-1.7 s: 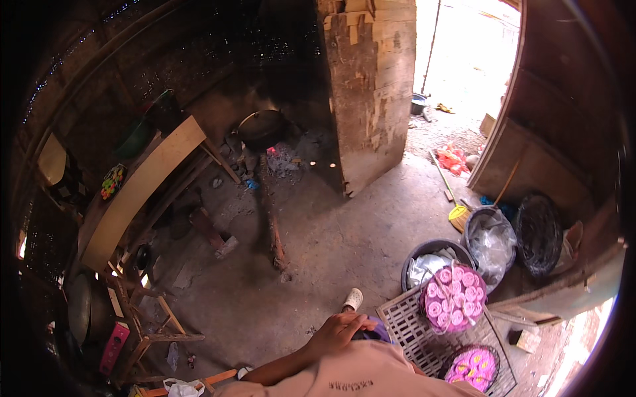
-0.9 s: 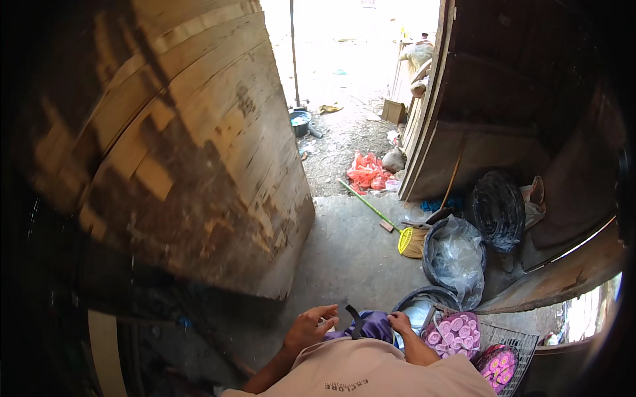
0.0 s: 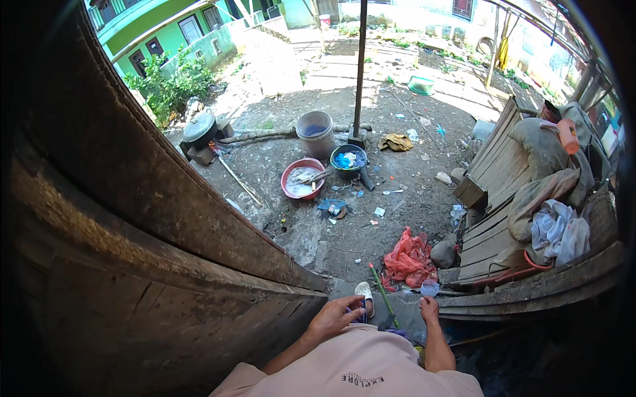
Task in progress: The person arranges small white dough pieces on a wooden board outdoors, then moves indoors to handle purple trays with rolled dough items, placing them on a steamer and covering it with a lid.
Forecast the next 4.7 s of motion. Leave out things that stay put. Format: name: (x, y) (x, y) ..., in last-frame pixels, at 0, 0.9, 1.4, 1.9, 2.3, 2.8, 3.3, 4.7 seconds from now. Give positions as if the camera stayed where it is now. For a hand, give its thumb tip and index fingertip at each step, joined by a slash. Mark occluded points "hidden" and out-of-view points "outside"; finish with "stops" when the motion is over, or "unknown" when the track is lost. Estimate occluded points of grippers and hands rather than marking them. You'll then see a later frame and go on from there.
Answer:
round metal lid: (200, 126) (200, 126) (200, 126) (200, 126) (200, 126) (200, 126) (200, 126) (197, 109)
left hand: (362, 312)/(362, 298) (304, 187)/(297, 188) (241, 179)/(237, 182) (222, 183)/(221, 188) (207, 153)/(206, 157) (193, 138)/(194, 141) (186, 151)/(187, 155) (174, 189)/(176, 194)
right hand: (421, 300)/(422, 300) (349, 152)/(352, 154) (308, 177)/(313, 178) (276, 162)/(281, 163) (268, 148)/(273, 150) (254, 143)/(259, 145) (241, 150)/(246, 151) (202, 100)/(205, 103)

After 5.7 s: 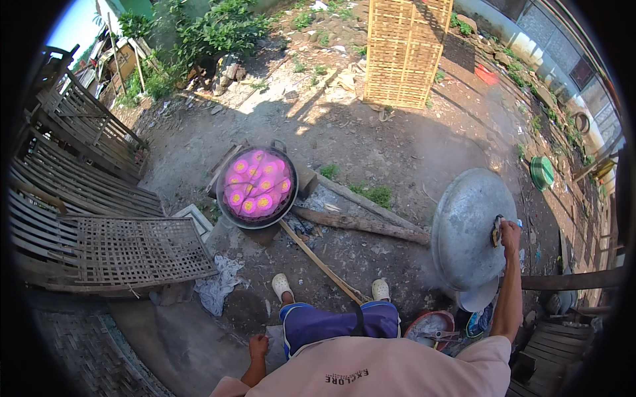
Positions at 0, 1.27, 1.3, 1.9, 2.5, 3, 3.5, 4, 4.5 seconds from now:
round metal lid: (474, 229) (470, 280) (469, 277) (479, 273) stops
purple tray of pink dough rolls with yellow centers: (257, 184) (257, 184) (257, 184) (257, 184) (257, 184) (257, 184) (260, 191) (245, 188) (251, 191)
left hand: (269, 338)/(266, 338) (308, 367)/(300, 364) (309, 366)/(302, 364) (285, 367)/(284, 365) (236, 274)/(233, 268) (225, 252)/(223, 247) (216, 241)/(214, 237) (218, 216)/(223, 217) (222, 216)/(223, 216)
right hand: (502, 216)/(500, 225) (478, 282)/(485, 281) (474, 284)/(480, 282) (382, 299)/(389, 293) (257, 260)/(260, 256) (251, 195)/(254, 191) (251, 190)/(254, 187) (229, 201)/(233, 198) (263, 207)/(265, 206)

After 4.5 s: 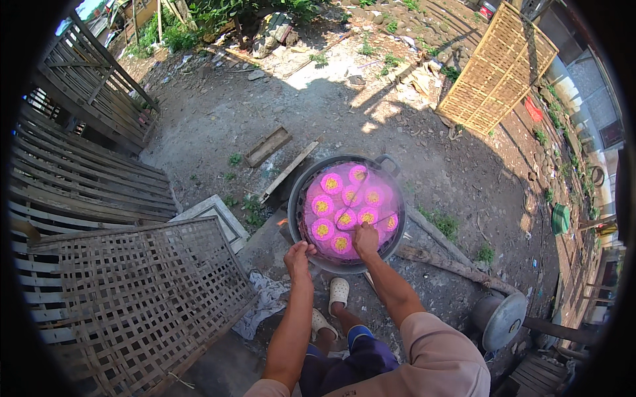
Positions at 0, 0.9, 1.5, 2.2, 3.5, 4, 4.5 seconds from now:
purple tray of pink dough rolls with yellow centers: (349, 212) (353, 216) (403, 273) outside hidden hidden hidden
left hand: (306, 243)/(305, 242) (296, 226)/(298, 228) (270, 212)/(271, 217) (516, 362)/(509, 361) unknown
right hand: (355, 233)/(356, 230) (410, 166)/(406, 160) (512, 211)/(512, 200) unknown

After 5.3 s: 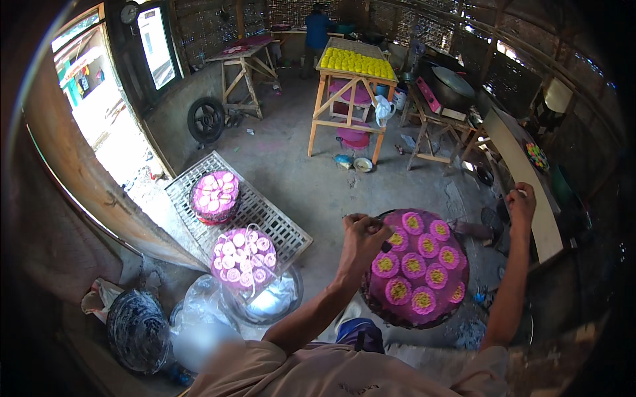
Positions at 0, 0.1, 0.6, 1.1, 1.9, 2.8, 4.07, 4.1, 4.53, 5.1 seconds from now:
purple tray of pink dough rolls with yellow centers: (414, 267) (420, 236) (370, 107) (292, 59) (287, 66) (300, 78) (309, 76) (309, 76) (309, 76) hidden
left hand: (390, 228)/(378, 227) (394, 189)/(384, 191) (333, 75)/(330, 81) (258, 40)/(256, 43) (247, 37)/(246, 40) (283, 47)/(283, 48) (281, 97)/(283, 98) (280, 106)/(281, 106) (278, 159)/(279, 160) (283, 210)/(285, 211)
right hand: (512, 191)/(515, 184) (508, 162)/(510, 156) (421, 47)/(422, 46) (322, 20)/(321, 20) (317, 26)/(317, 25) (335, 43)/(334, 44) (279, 134)/(282, 138) (275, 145)/(277, 149) (246, 190)/(244, 194) (243, 207)/(243, 210)

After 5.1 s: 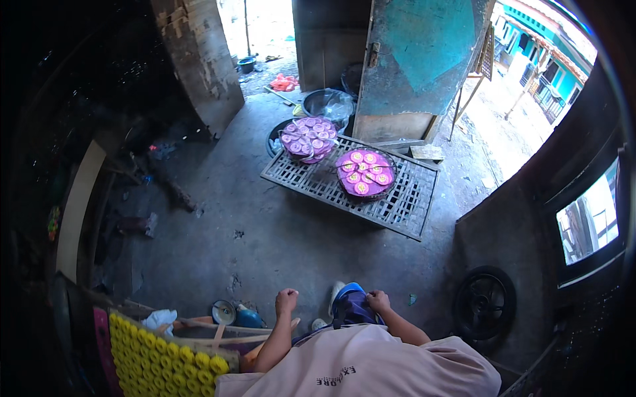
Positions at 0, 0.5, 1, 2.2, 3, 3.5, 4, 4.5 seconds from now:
purple tray of pale pink dough spirals: (309, 138) (309, 138) (309, 138) (311, 138) (306, 122) (288, 96) (255, 42) (252, 22)
left hand: (297, 292)/(295, 293) (293, 238)/(289, 237) (333, 201)/(331, 197) (303, 143)/(299, 146) (287, 109)/(286, 112) (277, 82)/(279, 87) (242, 33)/(245, 35) (238, 18)/(238, 19)
right hand: (368, 295)/(369, 294) (370, 233)/(372, 234) (371, 209)/(375, 211) (309, 153)/(315, 153) (341, 141)/(336, 142) (337, 107)/(335, 108) (300, 29)/(301, 31) (280, 7)/(281, 9)

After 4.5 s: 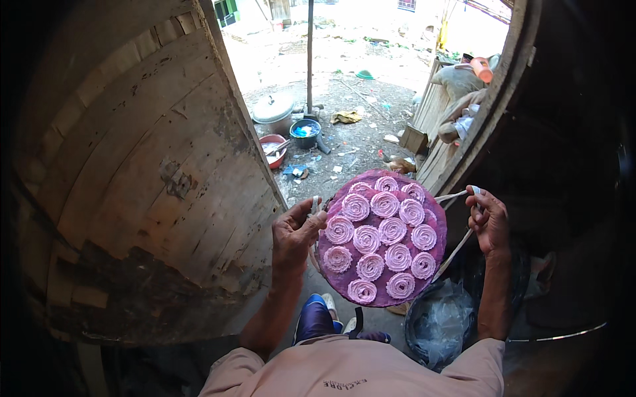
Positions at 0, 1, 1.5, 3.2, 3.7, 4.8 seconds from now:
purple tray of pale pink dough spirals: (381, 238) (325, 56) (282, 43) (166, 84) (166, 103) (173, 110)
left hand: (326, 208)/(323, 193) (309, 29)/(300, 36) (264, 18)/(263, 23) (159, 74)/(159, 76) (157, 101)/(157, 103) (158, 141)/(159, 144)
right hand: (481, 189)/(472, 183) (367, 16)/(363, 20) (310, 9)/(308, 12) (183, 63)/(183, 65) (179, 85)/(179, 86) (190, 117)/(193, 119)

